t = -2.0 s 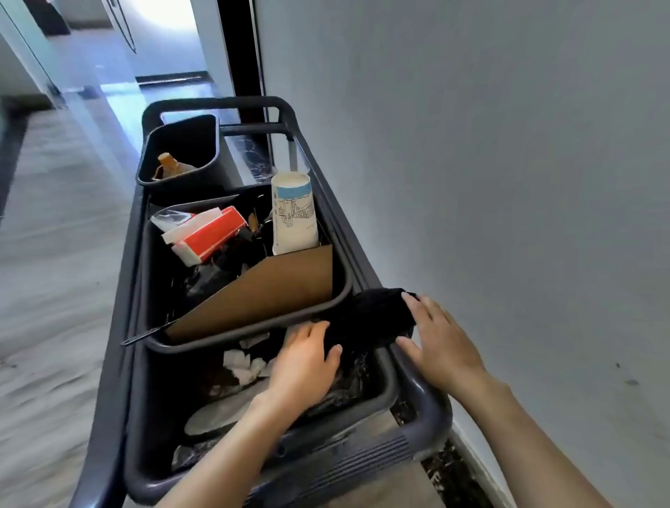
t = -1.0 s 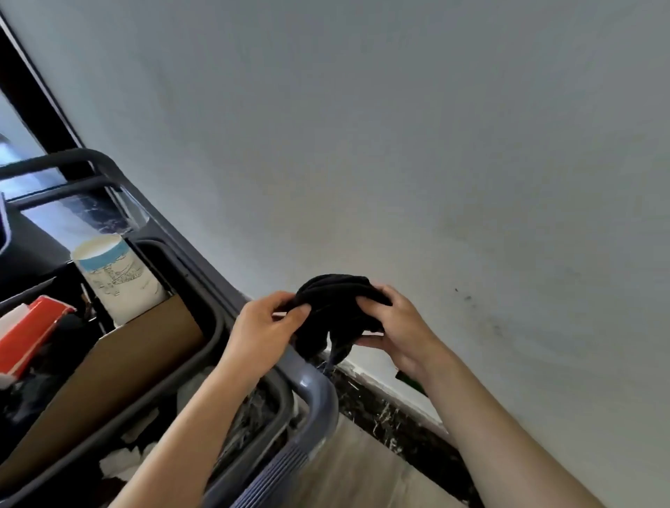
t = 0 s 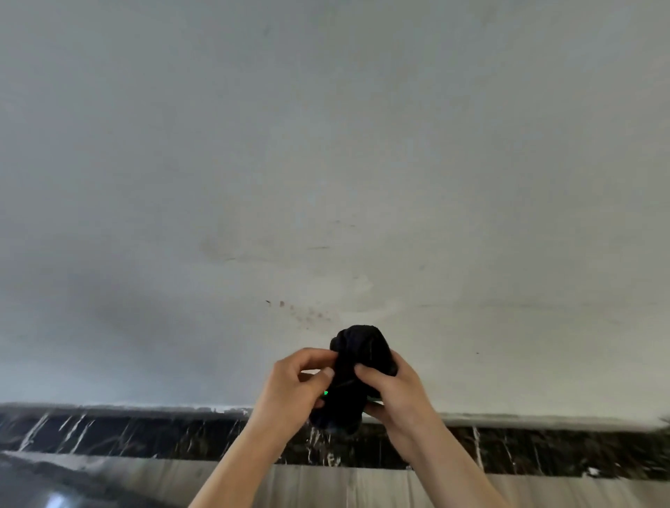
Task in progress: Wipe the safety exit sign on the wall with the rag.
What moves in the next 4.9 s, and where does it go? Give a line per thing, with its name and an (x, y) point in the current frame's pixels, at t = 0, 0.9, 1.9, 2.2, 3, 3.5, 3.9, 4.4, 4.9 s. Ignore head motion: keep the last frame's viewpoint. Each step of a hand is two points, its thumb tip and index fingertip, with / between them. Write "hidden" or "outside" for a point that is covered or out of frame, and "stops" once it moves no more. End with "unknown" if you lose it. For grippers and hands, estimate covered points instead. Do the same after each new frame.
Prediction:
black rag: (354, 372) (350, 396) (351, 402) (340, 386) (302, 385) (325, 384) (344, 385) (364, 385) (367, 385)
left hand: (327, 369)/(339, 356) (316, 379)/(320, 368) (315, 327)/(321, 316) stops
right hand: (354, 370)/(357, 352) (346, 400)/(349, 385) (346, 410)/(351, 388) (334, 393)/(339, 379) (308, 410)/(303, 382) (335, 399)/(326, 380) (352, 399)/(344, 379) (369, 400)/(365, 380) (376, 399)/(368, 380)

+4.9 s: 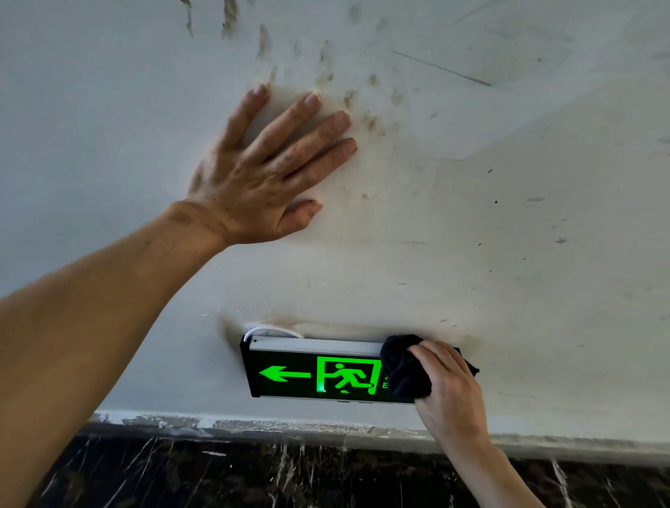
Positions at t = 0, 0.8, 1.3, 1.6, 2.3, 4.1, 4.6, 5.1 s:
black rag: (409, 367) (480, 388) (454, 387) (446, 403) (434, 432) hidden (243, 439) (373, 419)
right hand: (429, 396)/(415, 355) (470, 384)/(491, 372) (444, 378)/(470, 358) (442, 396)/(456, 372) (443, 419)/(447, 400) unknown

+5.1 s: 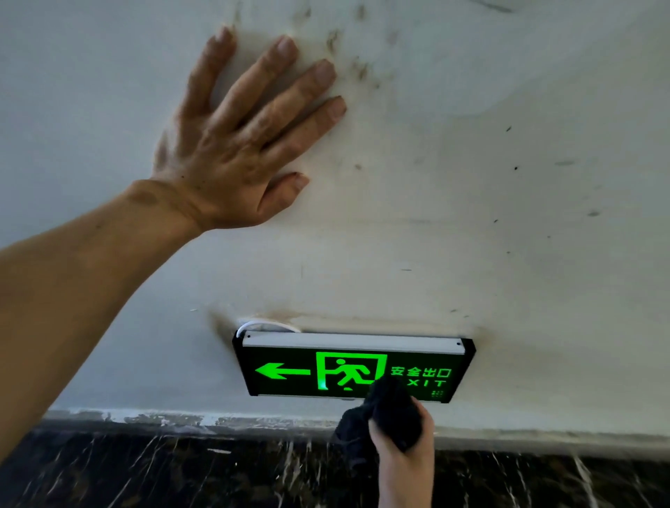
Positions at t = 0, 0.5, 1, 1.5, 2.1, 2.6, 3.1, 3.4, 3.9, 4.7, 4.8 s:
black rag: (379, 419) (461, 383) (378, 374) (284, 371) (238, 384) (252, 405) (289, 410) (329, 409) (403, 415) (419, 392) (420, 391)
right hand: (365, 425)/(394, 396) (436, 379)/(482, 365) (364, 385)/(379, 355) (275, 392)/(280, 353) (244, 403)/(238, 366) (257, 422)/(250, 391) (297, 423)/(295, 394) (333, 420)/(335, 394) (397, 412)/(418, 399) (425, 379)/(441, 371) (424, 377)/(438, 365)

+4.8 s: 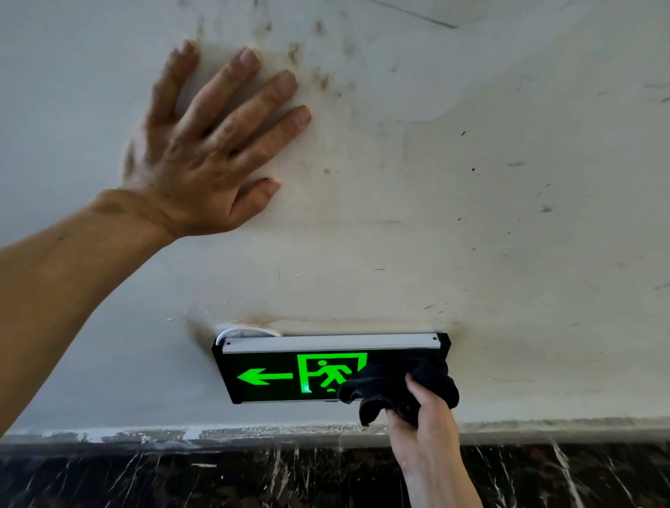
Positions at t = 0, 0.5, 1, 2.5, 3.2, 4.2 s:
black rag: (400, 388) (412, 390) (395, 430) (204, 365) (219, 403) (322, 459)
left hand: (274, 165)/(294, 87) (270, 176)/(293, 88) (298, 372)/(347, 345) (209, 379)/(194, 339) (220, 408)/(224, 377) (330, 460)/(334, 439)
right hand: (402, 373)/(416, 362) (423, 387)/(413, 354) (397, 432)/(378, 388) (317, 217)/(318, 155) (317, 217)/(319, 152) (322, 223)/(321, 151)

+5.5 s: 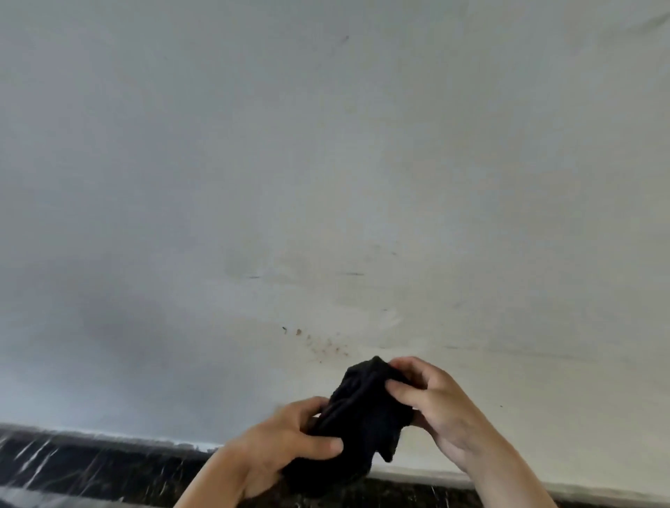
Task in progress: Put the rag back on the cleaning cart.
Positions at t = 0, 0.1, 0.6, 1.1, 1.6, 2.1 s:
black rag: (356, 424) (358, 404) (241, 420) outside outside outside
left hand: (339, 454)/(344, 421) (333, 446)/(335, 414) (177, 448)/(184, 419) outside outside outside
right hand: (388, 388)/(381, 377) (397, 373)/(392, 362) (284, 389)/(279, 371) outside outside outside/(3, 457)

